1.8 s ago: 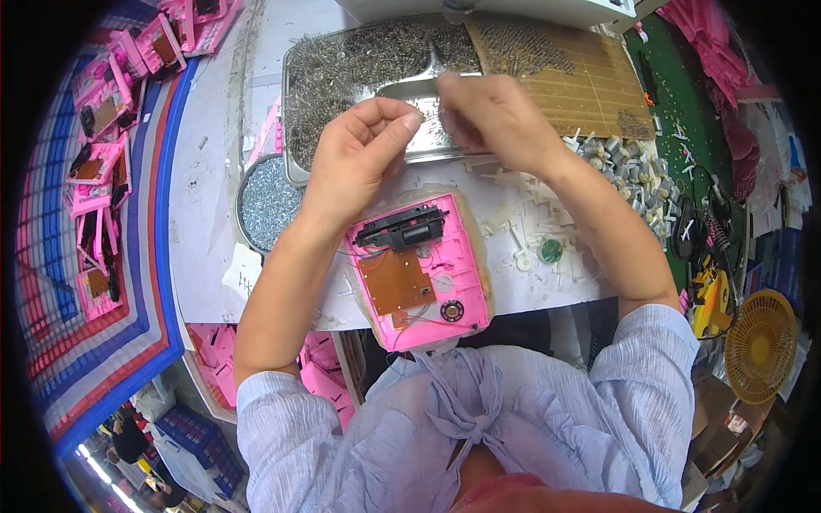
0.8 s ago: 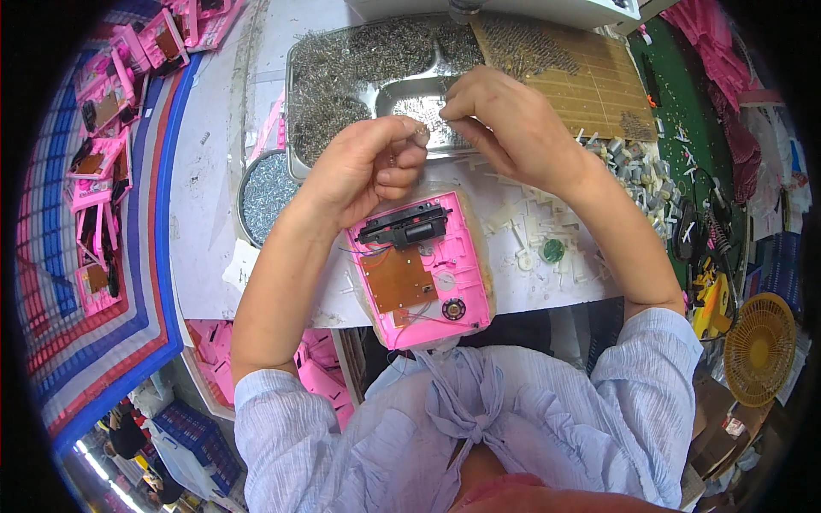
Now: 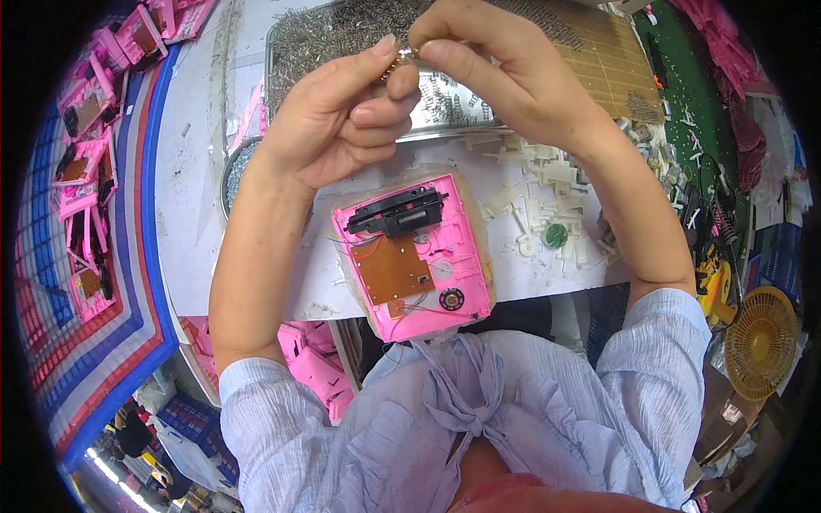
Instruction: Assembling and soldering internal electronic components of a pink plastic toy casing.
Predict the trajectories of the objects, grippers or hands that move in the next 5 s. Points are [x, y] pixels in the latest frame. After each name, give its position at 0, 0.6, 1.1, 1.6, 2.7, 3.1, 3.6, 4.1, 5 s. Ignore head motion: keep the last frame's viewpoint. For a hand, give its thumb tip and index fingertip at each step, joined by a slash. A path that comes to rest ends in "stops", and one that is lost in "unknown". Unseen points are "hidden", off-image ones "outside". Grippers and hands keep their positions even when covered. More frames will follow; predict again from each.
small tangle of metal springs: [399, 59] [403, 44] [440, 58] [424, 44] [428, 52] [429, 55] [424, 58] [427, 70] hidden
left hand: [384, 39]/[396, 95] [387, 26]/[389, 85] [424, 53]/[409, 99] [410, 28]/[407, 56] [406, 74]/[404, 66] [434, 66]/[433, 39] [431, 68]/[425, 64] [415, 74]/[420, 88] [404, 72]/[409, 114]
right hand: [428, 55]/[424, 45] [426, 33]/[431, 35] [456, 63]/[469, 55] [442, 30]/[434, 31] [453, 61]/[454, 59] [444, 49]/[433, 37] [433, 49]/[447, 67] [435, 56]/[449, 81] [422, 38]/[438, 95]

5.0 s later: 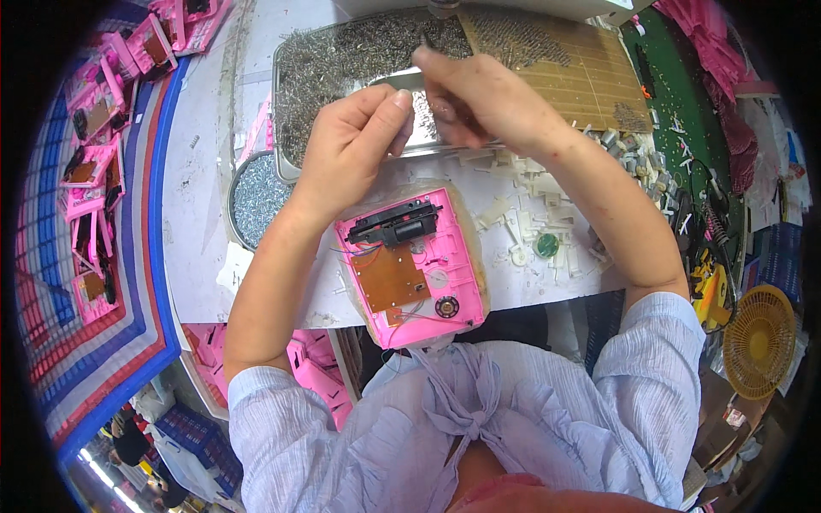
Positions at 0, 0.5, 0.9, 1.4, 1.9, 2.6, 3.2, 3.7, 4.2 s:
small tangle of metal springs: hidden hidden hidden [393, 81] [412, 66] hidden hidden [428, 84] [422, 104]
left hand: [400, 93]/[405, 132] [392, 91]/[394, 129] [396, 86]/[397, 124] [380, 68]/[378, 108] [406, 65]/[413, 108] [449, 118]/[441, 108] [438, 122]/[428, 110] [429, 93]/[425, 90] [411, 98]/[423, 108]
right hand: [417, 62]/[432, 114] [403, 67]/[428, 106] [409, 69]/[427, 92] [411, 88]/[415, 73] [409, 60]/[434, 98] [459, 70]/[464, 56] [456, 69]/[466, 65] [431, 70]/[436, 85] [444, 89]/[448, 76]

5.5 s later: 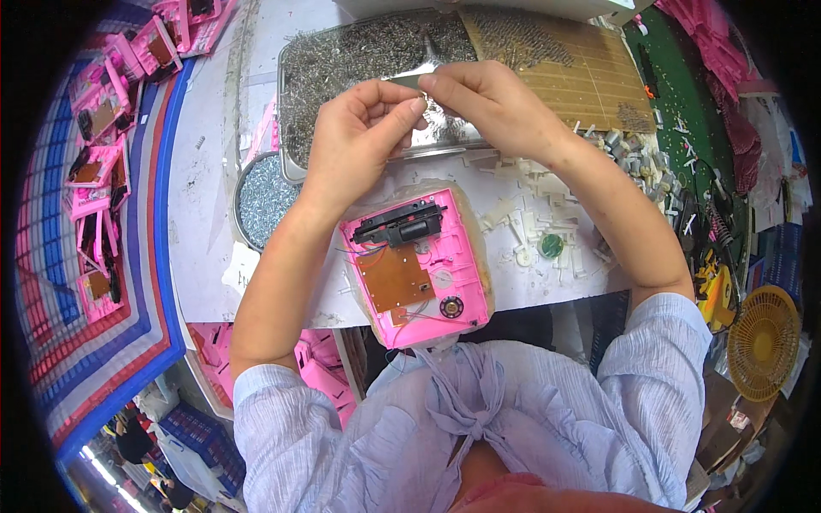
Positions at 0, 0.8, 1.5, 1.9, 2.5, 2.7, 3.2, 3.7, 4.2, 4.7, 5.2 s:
small tangle of metal springs: [423, 95] [428, 89] [432, 84] [425, 74] hidden hidden hidden hidden [440, 86] [449, 97] [438, 80]
left hand: [420, 105]/[421, 107] [410, 89]/[422, 84] [430, 96]/[421, 81] [423, 67]/[410, 114] [441, 136]/[449, 122] [443, 129]/[452, 119] [461, 128]/[468, 119] [448, 93]/[450, 81] [443, 97]/[441, 90] [439, 106]/[444, 109] [432, 84]/[432, 90]
right hand: [424, 84]/[439, 108] [438, 95]/[441, 90] [435, 75]/[434, 88] [439, 75]/[437, 69] [471, 69]/[467, 54] [486, 67]/[483, 55] [497, 66]/[498, 55] [443, 69]/[464, 82] [450, 65]/[461, 77] [467, 96]/[466, 85] [445, 77]/[456, 90]

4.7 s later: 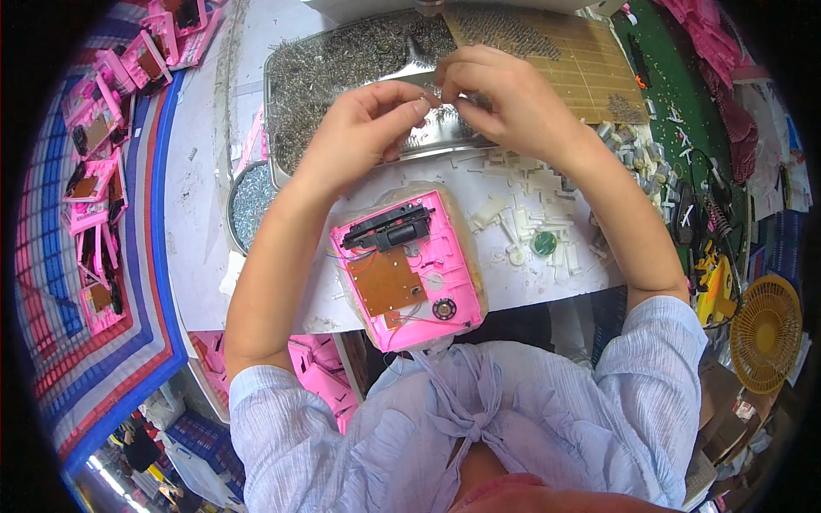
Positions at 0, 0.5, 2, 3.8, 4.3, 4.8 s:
small tangle of metal springs: [432, 97] [420, 81] hidden hidden hidden hidden
silver coil spring: hidden hidden hidden [509, 267] [449, 286] [421, 290]
white plastic latch: hidden hidden hidden [541, 263] [479, 275] [446, 281]
left hand: [423, 107]/[428, 110] [413, 86]/[414, 92] [385, 293]/[394, 277] [450, 286]/[444, 276] [414, 280]/[409, 273] [403, 275]/[399, 271]
right hand: [451, 96]/[449, 85] [425, 78]/[439, 90] [501, 229]/[495, 209] [547, 279]/[536, 246] [502, 278]/[490, 259] [471, 282]/[453, 268]

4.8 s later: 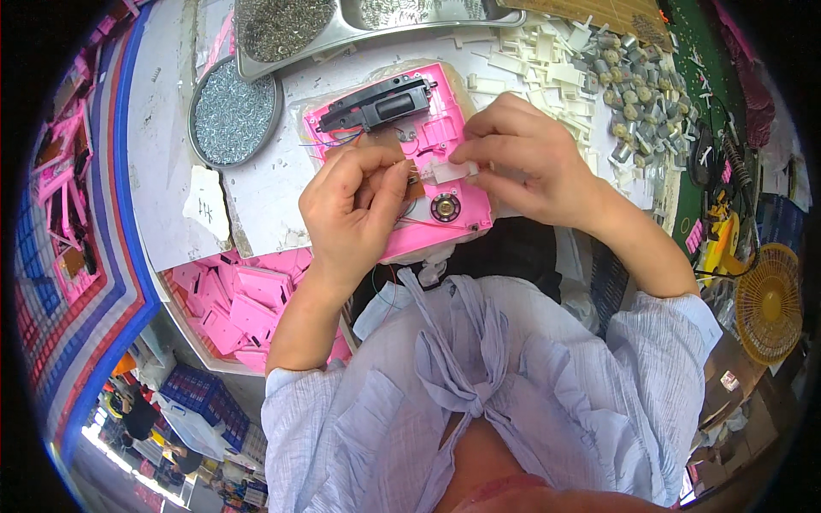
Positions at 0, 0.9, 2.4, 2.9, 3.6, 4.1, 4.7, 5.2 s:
small grey solenoid with white plunger: hidden hidden [607, 157] [616, 137] [615, 14] outside stops
left hand: [397, 165]/[392, 161] [425, 165]/[425, 143] outside outside outside outside outside outside
right hand: [481, 178]/[462, 155] [597, 91]/[591, 71] [638, 174]/[628, 167] [611, 156]/[619, 149] [619, 32]/[614, 9] outside outside outside

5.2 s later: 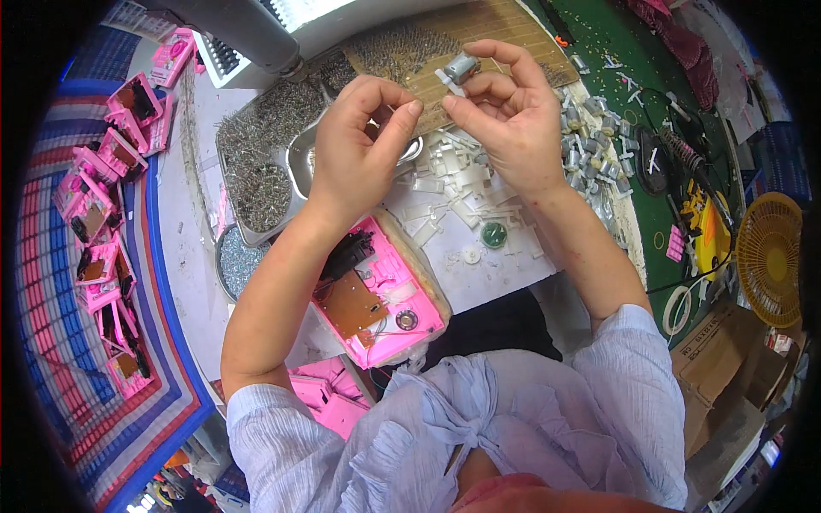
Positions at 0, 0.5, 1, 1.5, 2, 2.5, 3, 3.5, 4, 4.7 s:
small grey solenoid with white plunger: [459, 68] [440, 58] [516, 222] [492, 236] [418, 306] [418, 315] [405, 331] [416, 332] [419, 249] [389, 262]
tiny dark metal spring: [419, 104] hidden hidden hidden [420, 329] [412, 331] [397, 330] [405, 332] [402, 256] [376, 269]
left hand: [412, 106]/[408, 109] [367, 137]/[368, 144] [374, 328]/[371, 316] [399, 334]/[395, 326] [412, 331]/[393, 312] [408, 332]/[392, 320] [397, 337]/[381, 331] [404, 339]/[395, 332] [396, 302]/[382, 281] [346, 306]/[338, 301]
right hand: [447, 103]/[465, 49] [447, 79]/[440, 45] [522, 233]/[501, 193] [504, 254]/[481, 225] [428, 326]/[405, 289] [424, 326]/[405, 292] [414, 345]/[397, 324] [432, 340]/[415, 327] [431, 263]/[417, 241] [404, 264]/[393, 250]

